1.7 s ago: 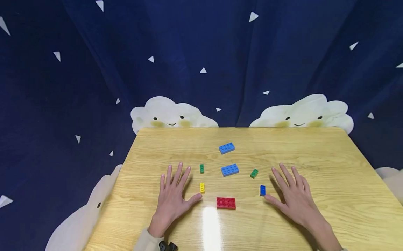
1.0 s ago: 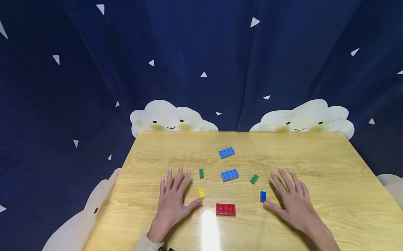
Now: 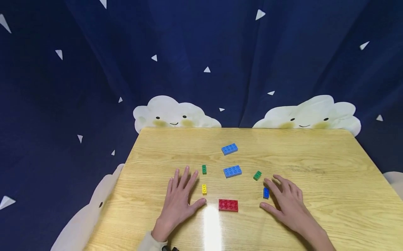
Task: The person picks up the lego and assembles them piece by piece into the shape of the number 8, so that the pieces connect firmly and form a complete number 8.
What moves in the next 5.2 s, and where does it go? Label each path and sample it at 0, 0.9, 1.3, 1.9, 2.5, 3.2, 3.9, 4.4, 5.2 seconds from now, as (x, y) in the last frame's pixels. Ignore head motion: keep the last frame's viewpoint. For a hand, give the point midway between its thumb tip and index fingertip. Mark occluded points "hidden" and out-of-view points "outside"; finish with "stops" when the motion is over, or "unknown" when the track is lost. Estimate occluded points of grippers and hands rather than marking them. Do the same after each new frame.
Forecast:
large red lego brick: (229, 205) (229, 205) (228, 205) (228, 198) (227, 194) (227, 193) (227, 194) (227, 194) hidden
small yellow lego brick: (204, 189) (204, 189) (204, 189) (204, 189) (205, 189) (213, 191) (217, 191) stops
left hand: (203, 186) (207, 187) (208, 189) (208, 189) (209, 190) (217, 191) (222, 191) stops
right hand: (263, 191) (239, 203) (233, 205) (232, 199) (232, 195) stops

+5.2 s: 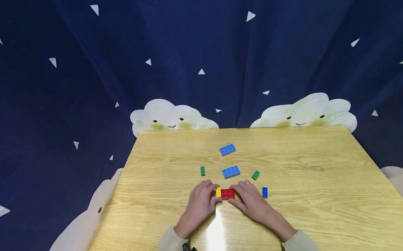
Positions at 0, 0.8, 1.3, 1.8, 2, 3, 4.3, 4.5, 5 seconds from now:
small dark blue lego brick: (265, 192) (265, 192) (265, 192) (265, 192) (265, 192) (265, 192) (260, 191) (258, 192) (256, 190)

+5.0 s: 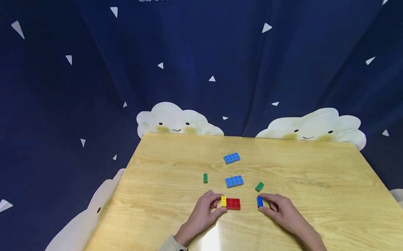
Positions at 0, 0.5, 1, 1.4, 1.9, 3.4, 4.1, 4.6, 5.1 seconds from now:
small dark blue lego brick: (260, 202) (256, 201) (249, 200) (243, 201) (239, 201) (239, 201) (241, 201) stops
left hand: (228, 203) (228, 204) (228, 202) (228, 202) (228, 202) (228, 202) (230, 202) (227, 196) (224, 190)
right hand: (259, 202) (256, 202) (249, 200) (244, 202) (240, 201) (239, 202) (241, 202) stops

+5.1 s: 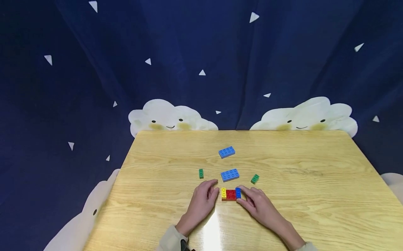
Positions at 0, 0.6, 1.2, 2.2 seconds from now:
left hand: (221, 185) (225, 178) stops

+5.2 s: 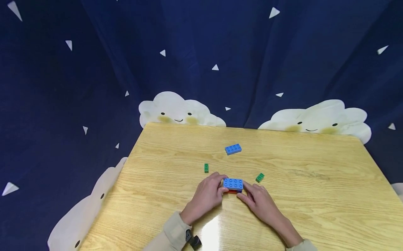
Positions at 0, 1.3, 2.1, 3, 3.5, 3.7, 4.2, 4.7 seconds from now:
large red lego brick: (232, 192) (233, 192) (232, 191) (231, 188) (231, 188) (231, 188) (230, 188) (229, 184)
large light blue lego brick: (233, 184) (234, 184) (233, 184) (232, 181) (231, 181) (232, 181) (231, 180) (230, 176)
left hand: (229, 183) (229, 184) (229, 183) (220, 176) (213, 169) (212, 169) stops
right hand: (241, 187) (241, 184) (240, 184) (238, 181) (238, 180) (238, 181) (238, 180) (236, 176)

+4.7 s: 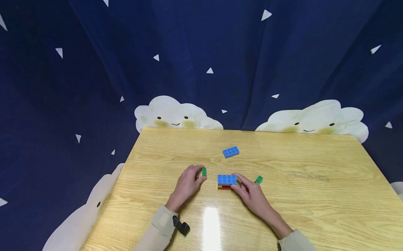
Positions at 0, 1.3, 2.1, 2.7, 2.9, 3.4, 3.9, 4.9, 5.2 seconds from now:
small green lego brick: (204, 172) (210, 172) (218, 174) stops
left hand: (207, 172) (214, 171) (221, 174) stops

